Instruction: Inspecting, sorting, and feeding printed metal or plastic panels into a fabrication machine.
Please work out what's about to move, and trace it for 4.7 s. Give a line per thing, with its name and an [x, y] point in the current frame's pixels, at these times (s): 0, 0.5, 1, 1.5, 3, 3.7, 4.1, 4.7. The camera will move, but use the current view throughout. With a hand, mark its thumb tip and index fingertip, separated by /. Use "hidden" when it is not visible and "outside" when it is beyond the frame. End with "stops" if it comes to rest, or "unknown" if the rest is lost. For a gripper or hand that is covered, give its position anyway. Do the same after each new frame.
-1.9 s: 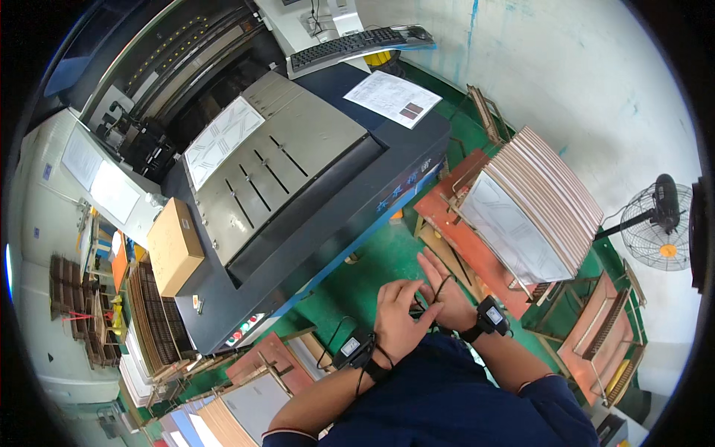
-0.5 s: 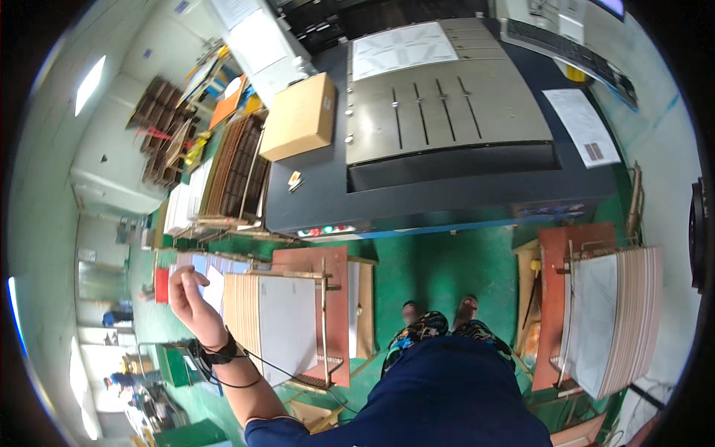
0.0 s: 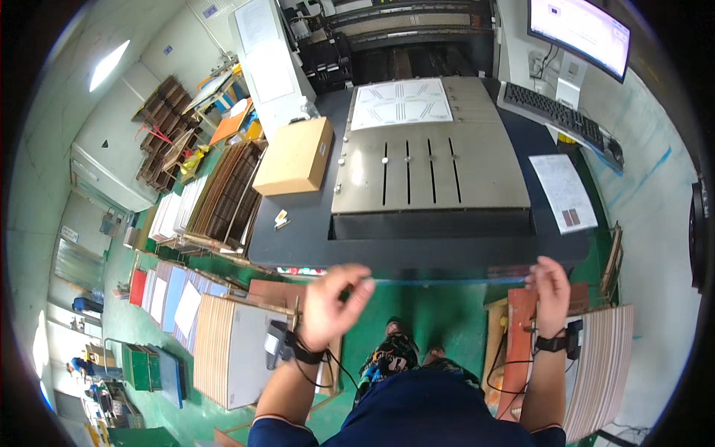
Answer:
left hand: [363, 282]/[357, 272] [275, 247]/[276, 248] [351, 254]/[352, 256] [410, 221]/[412, 218] [386, 267]/[384, 271] [318, 289]/[330, 292] [283, 227]/[290, 219] [238, 182]/[264, 153]
right hand: [541, 274]/[543, 261] [635, 206]/[631, 200] [465, 157]/[469, 158] [446, 166]/[443, 168] [525, 196]/[517, 193] [489, 119]/[486, 119] [491, 131]/[487, 130] [503, 100]/[500, 95]

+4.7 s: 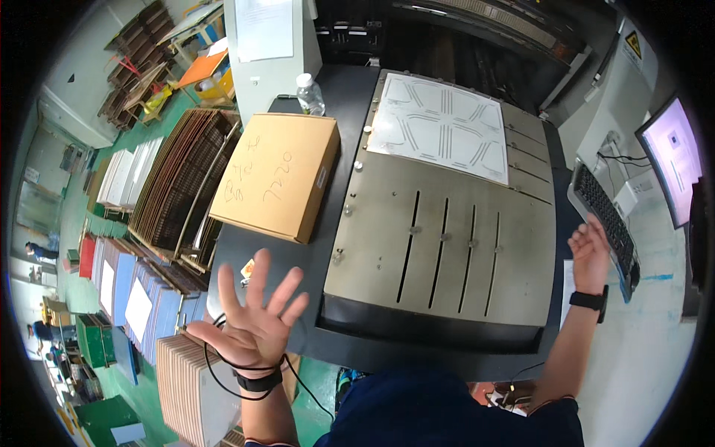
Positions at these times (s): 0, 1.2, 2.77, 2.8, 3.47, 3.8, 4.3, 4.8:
large white printed panel: [442, 126] [453, 123] [486, 247] [490, 245] [444, 131] [438, 128] [436, 120] [445, 122]
left hand: [188, 341]/[227, 282] [317, 309]/[300, 294] [325, 249]/[347, 250] [320, 252]/[341, 253] [323, 350]/[284, 325] [333, 360]/[284, 325] [332, 358]/[284, 322] [329, 351]/[285, 316]
right hand: [592, 228]/[589, 215] [521, 183]/[520, 184] [577, 304]/[567, 301] [583, 298]/[573, 296] [506, 196]/[506, 196] [484, 206]/[486, 192] [473, 186]/[483, 178] [491, 290]/[498, 271]

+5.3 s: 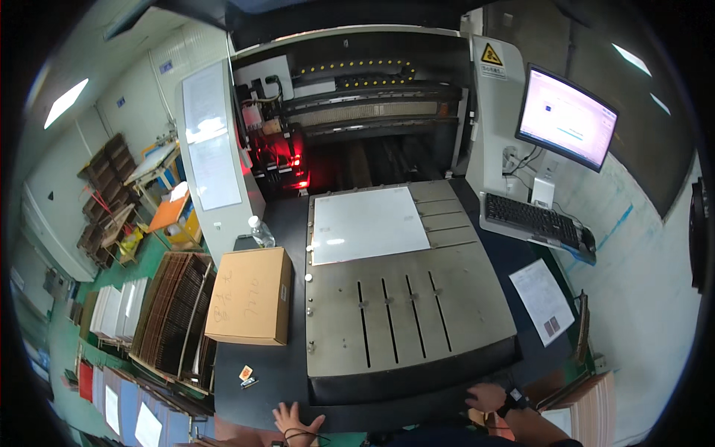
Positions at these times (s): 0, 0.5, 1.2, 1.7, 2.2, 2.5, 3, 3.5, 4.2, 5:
left hand: [326, 424]/[292, 404] outside outside unknown
right hand: [467, 404]/[470, 393] [486, 425]/[486, 418] outside outside outside outside unknown

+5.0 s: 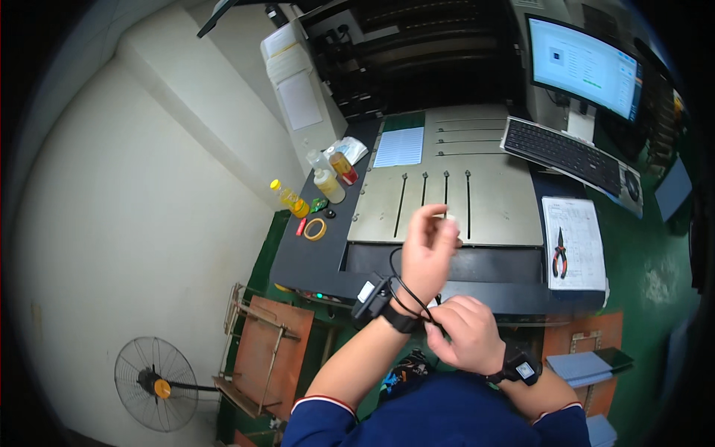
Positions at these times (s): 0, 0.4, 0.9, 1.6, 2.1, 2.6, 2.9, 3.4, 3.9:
left hand: [453, 222]/[445, 209] [483, 271]/[483, 260] [477, 278]/[479, 269] [375, 186]/[391, 185] [428, 177]/[423, 167] [383, 135]/[396, 137] [357, 107]/[367, 109] [324, 238]/[320, 233] [334, 271]/[334, 272]
right hand: [434, 325]/[433, 315] [437, 288]/[429, 272] [385, 341]/[369, 318] [378, 320]/[373, 306] [369, 340]/[354, 321] [367, 304]/[359, 275] [367, 310]/[349, 314] [548, 164]/[542, 141] [434, 113]/[431, 111]

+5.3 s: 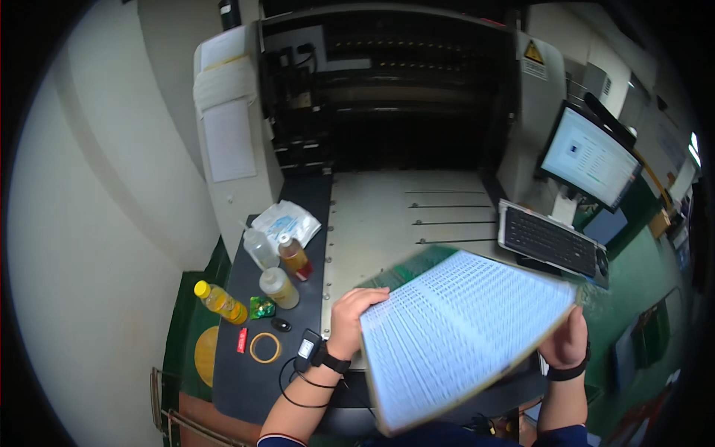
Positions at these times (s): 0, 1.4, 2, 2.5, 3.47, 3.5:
green and pale blue circuit panel: [456, 324] [408, 353] [422, 323] [430, 245] [372, 213] [371, 213]
left hand: [385, 309]/[379, 293] [346, 240]/[344, 271] [289, 268]/[306, 275] [408, 346]/[415, 343] [301, 389]/[290, 378] [302, 390]/[290, 379]
right hand: [571, 310]/[533, 290] [513, 363]/[519, 358] [528, 331]/[531, 332] [507, 296]/[488, 295] [404, 261]/[406, 256] [400, 266]/[402, 258]

